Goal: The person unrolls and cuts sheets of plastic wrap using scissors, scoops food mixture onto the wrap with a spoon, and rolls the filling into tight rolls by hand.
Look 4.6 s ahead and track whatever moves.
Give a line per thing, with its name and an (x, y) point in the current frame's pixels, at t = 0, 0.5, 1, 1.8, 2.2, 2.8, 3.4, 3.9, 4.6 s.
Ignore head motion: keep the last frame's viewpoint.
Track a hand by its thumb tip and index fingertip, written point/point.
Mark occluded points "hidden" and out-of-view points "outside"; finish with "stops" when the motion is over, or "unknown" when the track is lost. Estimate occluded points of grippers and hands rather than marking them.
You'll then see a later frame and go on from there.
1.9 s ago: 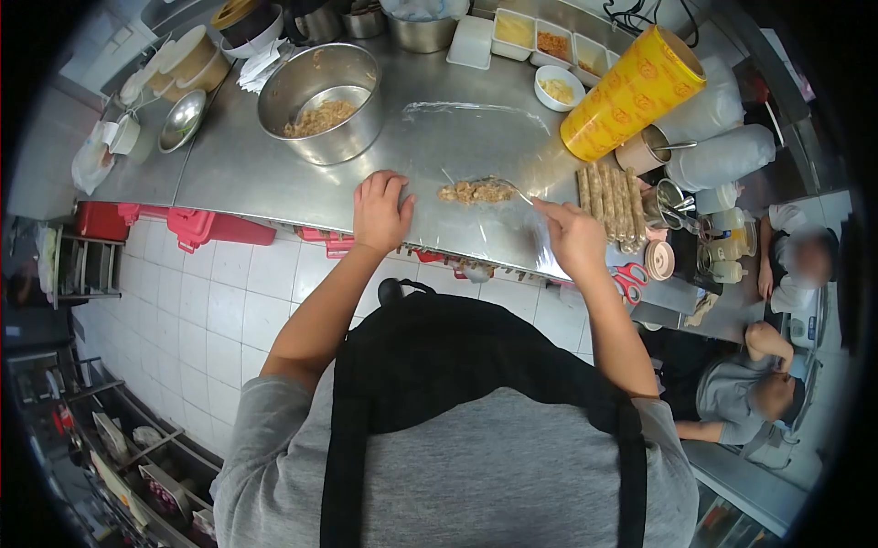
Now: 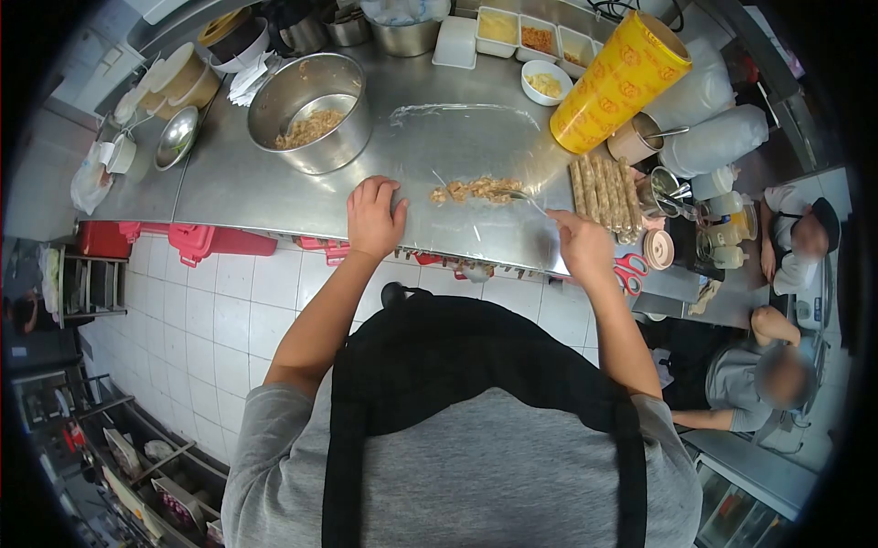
metal spoon: (535, 205) (512, 202) (538, 190) (376, 80) (278, 111) (311, 130) (339, 86) (338, 142) (377, 118)
large steel mixing pot: (310, 112) (310, 112) (310, 112) (310, 112) (309, 112) (310, 112) (311, 112) (325, 123) (321, 115)
right hand: (561, 228)/(551, 217) (548, 222)/(538, 210) (572, 214)/(561, 204) (432, 94)/(416, 84) (293, 103)/(298, 103) (341, 112)/(335, 116) (396, 91)/(377, 84) (379, 147)/(365, 143) (440, 127)/(415, 112)

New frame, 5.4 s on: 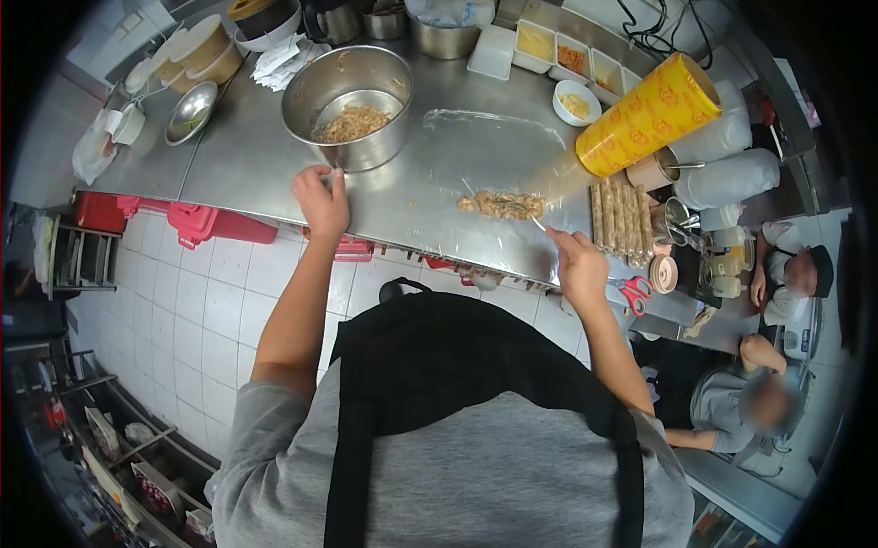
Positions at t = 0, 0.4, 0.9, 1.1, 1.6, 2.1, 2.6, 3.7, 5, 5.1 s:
metal spoon: (535, 221) (541, 213) (530, 216) (528, 217) (535, 209) (500, 217) (541, 206) (549, 227) (520, 217) (511, 221)
left hand: (338, 173)/(326, 172) (399, 210)/(398, 201) (469, 202)/(474, 197) (469, 199)/(480, 195) (459, 198)/(466, 196) (439, 194)/(452, 190) (393, 203)/(399, 191) stops
right hand: (563, 248)/(551, 230) (568, 244)/(558, 228) (562, 244)/(551, 230) (559, 249)/(548, 233) (562, 236)/(551, 222) (538, 244)/(528, 229) (562, 232)/(553, 220) (574, 243)/(563, 233) (551, 239)/(539, 227) (544, 240)/(533, 227)

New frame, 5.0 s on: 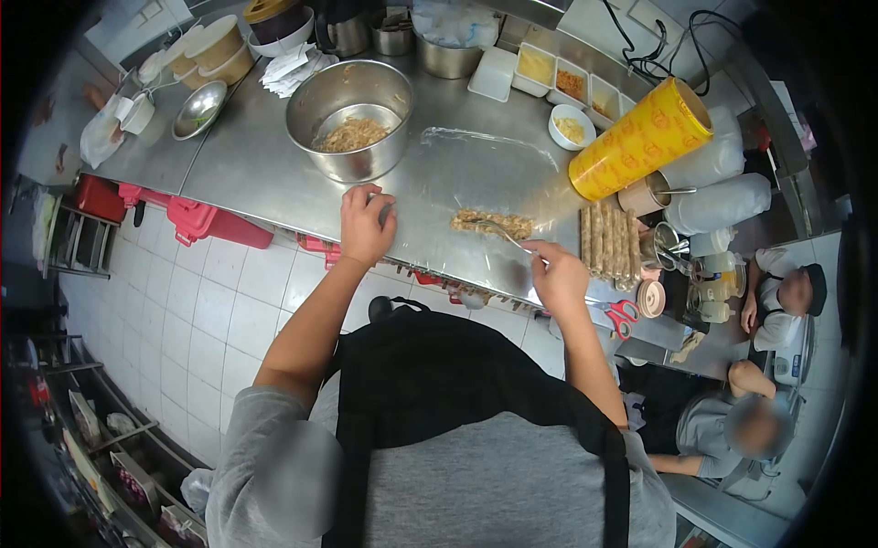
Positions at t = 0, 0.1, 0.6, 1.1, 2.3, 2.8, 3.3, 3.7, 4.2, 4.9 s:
metal spoon: (508, 236) (499, 239) (547, 235) (533, 245) (537, 232) (504, 223) (542, 242) (555, 240) (572, 251) (572, 252)
right hand: (536, 258)/(526, 246) (529, 259)/(519, 246) (572, 260)/(563, 248) (563, 264)/(554, 252) (557, 252)/(548, 241) (529, 244)/(519, 235) (560, 260)/(551, 250) (574, 257)/(565, 249) (590, 272)/(581, 261) (586, 275)/(578, 266)

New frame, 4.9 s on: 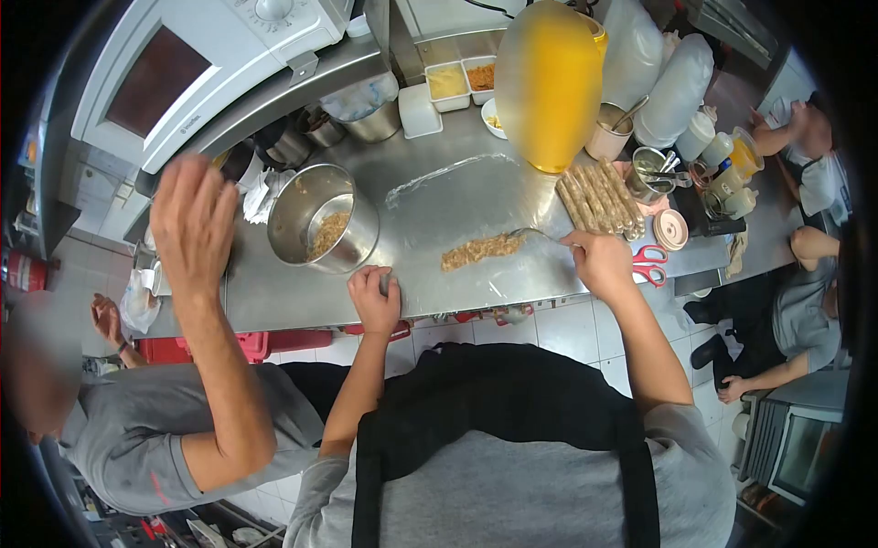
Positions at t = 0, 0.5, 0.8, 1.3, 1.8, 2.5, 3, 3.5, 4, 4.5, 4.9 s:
metal spoon: (547, 237) (533, 242) (507, 237) (419, 218) (340, 205) stops
plastic wrap sheet with filling: (475, 244) (475, 244) (475, 244) (475, 244) (475, 244) (475, 244) (475, 244) (475, 244) (475, 245) (478, 240) (477, 215)
left hand: (392, 282)/(386, 271) (392, 281)/(388, 271) (390, 285)/(380, 271) (421, 315)/(405, 292) (476, 299)/(472, 282) (433, 331)/(414, 305) (472, 317)/(469, 306) (468, 306)/(465, 305) (464, 305)/(469, 290) (414, 255)/(415, 253) (403, 219)/(407, 217)
right hand: (576, 249)/(565, 245) (563, 249)/(552, 245) (529, 241)/(513, 233) (325, 232)/(325, 228) (454, 303)/(438, 279) (544, 306)/(538, 288) (670, 267)/(607, 241) (575, 328)/(575, 298) (523, 284)/(516, 273) (535, 208)/(532, 208) (519, 171)/(515, 169)

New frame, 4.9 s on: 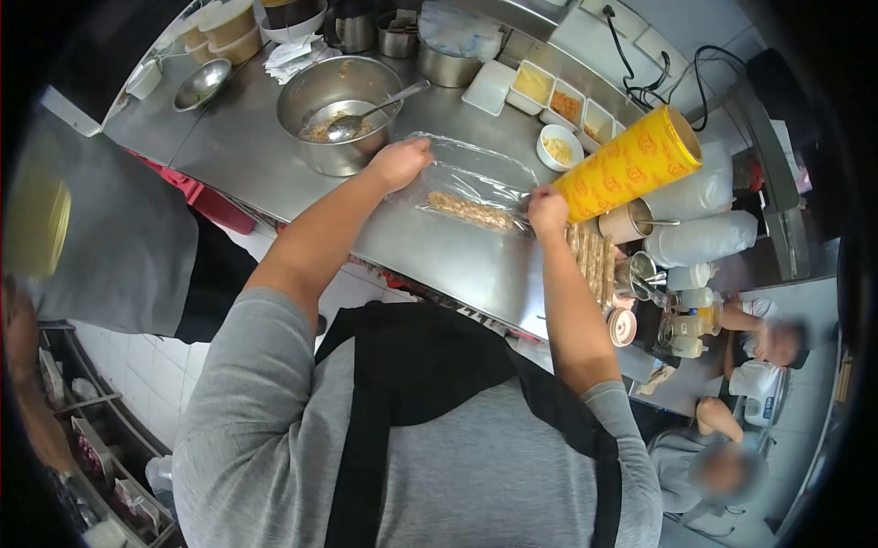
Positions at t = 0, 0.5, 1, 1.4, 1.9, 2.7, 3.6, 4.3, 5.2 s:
plastic wrap sheet with filling: (472, 205) (479, 214) (460, 211) (463, 214) (486, 219) (472, 216) (460, 213) (456, 207) (464, 178)
left hand: (416, 164)/(420, 164) (466, 230)/(475, 202) (442, 225)/(445, 200) (457, 229)/(463, 206) (482, 236)/(489, 215) (464, 226)/(471, 210) (440, 222)/(449, 204) (442, 211)/(444, 198) (453, 181)/(459, 169)
right hand: (538, 197)/(536, 193) (478, 226)/(483, 203) (479, 230)/(484, 213) (472, 227)/(476, 209) (496, 235)/(498, 216) (477, 230)/(483, 215) (477, 231)/(479, 213) (483, 225)/(479, 207) (481, 185)/(479, 172)

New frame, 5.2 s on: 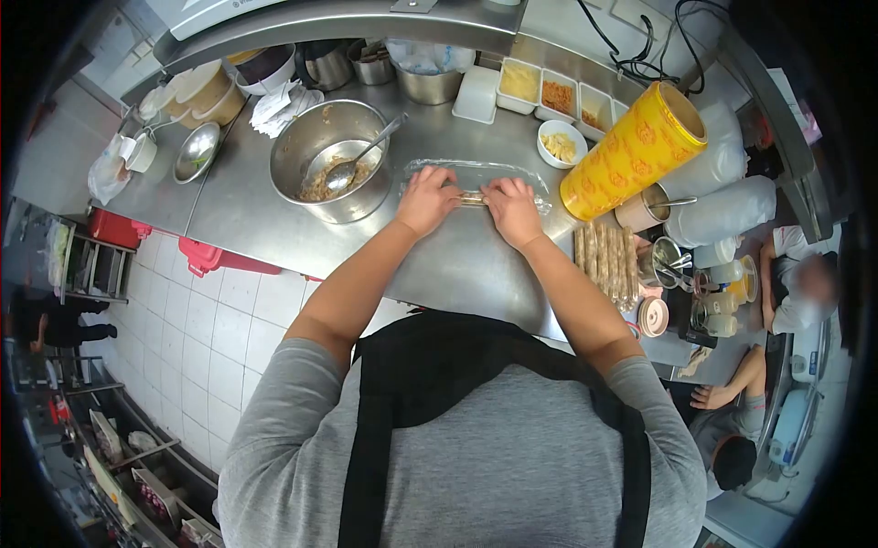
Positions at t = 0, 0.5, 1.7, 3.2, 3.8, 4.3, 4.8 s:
plastic wrap sheet with filling: (471, 197) (469, 179) (461, 238) (465, 194) (472, 226) (476, 250) (477, 168)
left hand: (459, 206)/(461, 192) (459, 181)/(458, 171) (399, 249)/(403, 236) (418, 196)/(412, 195) (420, 238)/(418, 232) (421, 257)/(422, 251) (438, 169)/(437, 168)
right hand: (487, 204)/(482, 191) (487, 186)/(481, 175) (523, 251)/(517, 238) (510, 195)/(510, 193) (521, 231)/(522, 230) (521, 255)/(528, 255) (512, 169)/(514, 170)

